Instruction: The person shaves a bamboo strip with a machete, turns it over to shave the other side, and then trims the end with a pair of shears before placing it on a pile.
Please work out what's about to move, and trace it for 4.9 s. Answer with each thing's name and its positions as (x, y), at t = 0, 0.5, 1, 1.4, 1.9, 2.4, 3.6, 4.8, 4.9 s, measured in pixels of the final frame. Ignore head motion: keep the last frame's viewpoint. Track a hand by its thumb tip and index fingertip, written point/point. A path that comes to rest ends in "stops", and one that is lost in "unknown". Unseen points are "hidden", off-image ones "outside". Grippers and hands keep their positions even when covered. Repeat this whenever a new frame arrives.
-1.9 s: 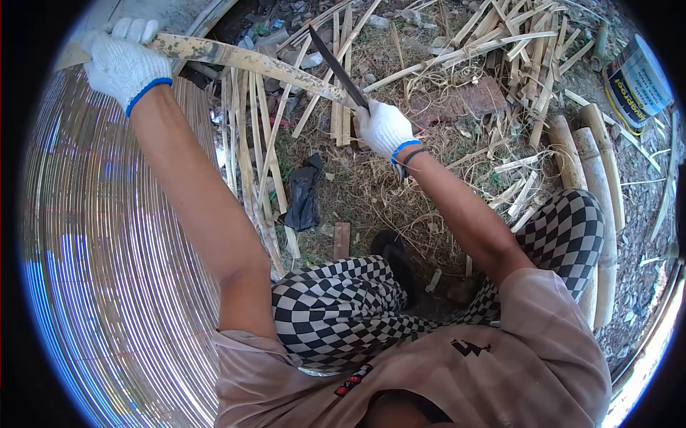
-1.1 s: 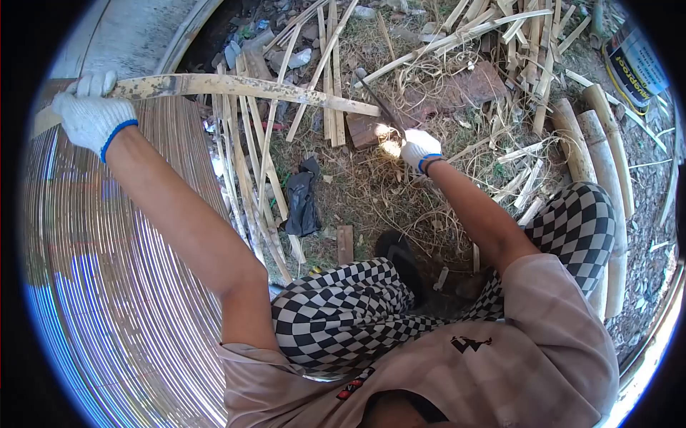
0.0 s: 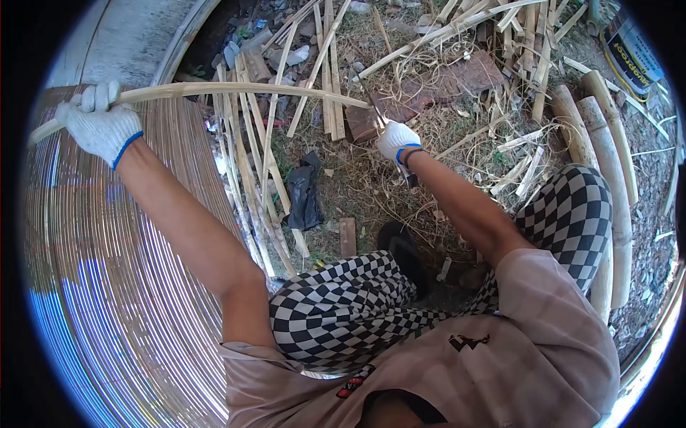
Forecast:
long speckled bamboo strip: (214, 88) (200, 93) (211, 35) outside (412, 16) (355, 46) (220, 86) (248, 35) (241, 71)
dark-bladed machete: (378, 114) (383, 114) (389, 146) stops
left hand: (71, 97)/(80, 110) (59, 113)/(69, 121) (66, 157)/(80, 142) (214, 49)/(242, 60) outside (393, 66)/(410, 3) outside outside outside
right hand: (375, 133)/(380, 128) (392, 141)/(398, 141) (393, 41)/(367, 54) outside (385, 28)/(386, 15) (383, 53)/(380, 45) (493, 18)/(373, 54) (456, 32)/(387, 67) (417, 66)/(394, 82)

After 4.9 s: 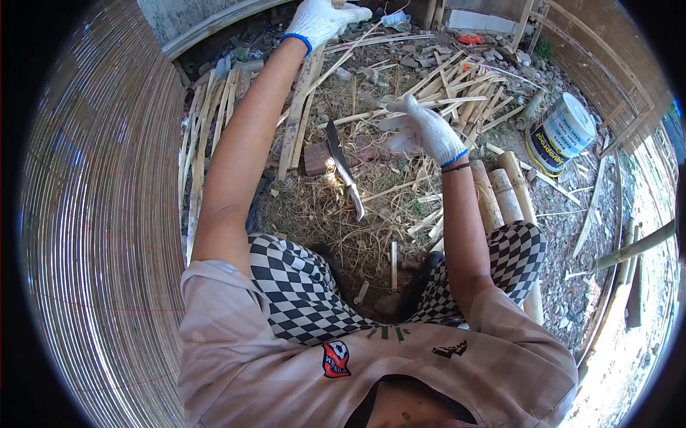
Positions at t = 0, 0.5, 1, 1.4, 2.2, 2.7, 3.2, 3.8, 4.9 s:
long speckled bamboo strip: (315, 56) (304, 66) (281, 56) (255, 60) (233, 62) (252, 58) (249, 62) (242, 65) (247, 61)
dark-bladed machete: (344, 171) (344, 171) (345, 165) (354, 159) (363, 161) (366, 159) (369, 149) (319, 135) (324, 141)
left hand: (368, 9)/(359, 1) outside outside outside outside outside outside/(217, 7) (203, 3)/(210, 13) outside/(213, 8)
right hand: (413, 95)/(387, 108) (357, 152)/(361, 152) (351, 200)/(362, 190) (355, 185)/(357, 193) (372, 179)/(375, 173) (363, 179)/(370, 185) (363, 167)/(367, 172) (323, 171)/(331, 166) (331, 168)/(333, 164)

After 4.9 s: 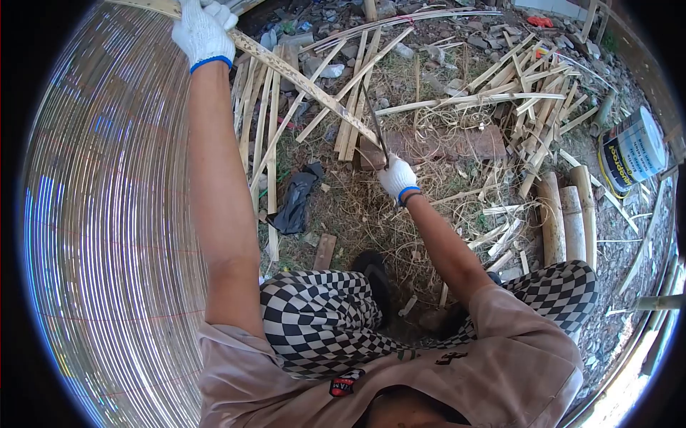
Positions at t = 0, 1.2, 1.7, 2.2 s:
long speckled bamboo strip: (266, 57) (269, 109) (285, 95) (246, 162)
dark-bladed machete: (379, 135) (389, 152) (379, 141) (396, 165)
left hand: outside/(206, 2) (157, 61)/(180, 66) (203, 25)/(222, 37) (197, 125)/(215, 141)
right hand: (386, 168)/(389, 162) (387, 178)/(393, 173) (391, 181)/(396, 173) (393, 187)/(399, 184)

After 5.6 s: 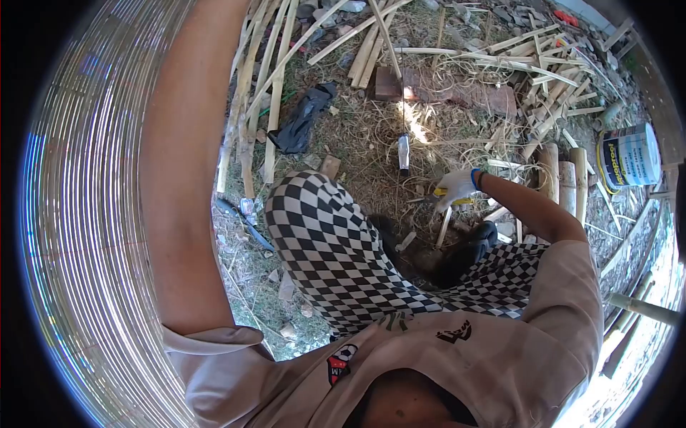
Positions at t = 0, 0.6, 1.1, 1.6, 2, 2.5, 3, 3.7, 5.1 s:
long speckled bamboo strip: hidden outside outside outside outside (266, 15) (263, 20) (259, 16) (252, 4)
dark-bladed machete: (404, 123) (407, 108) (429, 91) (387, 49) (349, 44) (377, 57) (398, 76) (423, 104) (418, 104)
yellow-handled shears: hidden (484, 218) (484, 218) (484, 218) (484, 218) (484, 218) (484, 218) (461, 223) (456, 217)

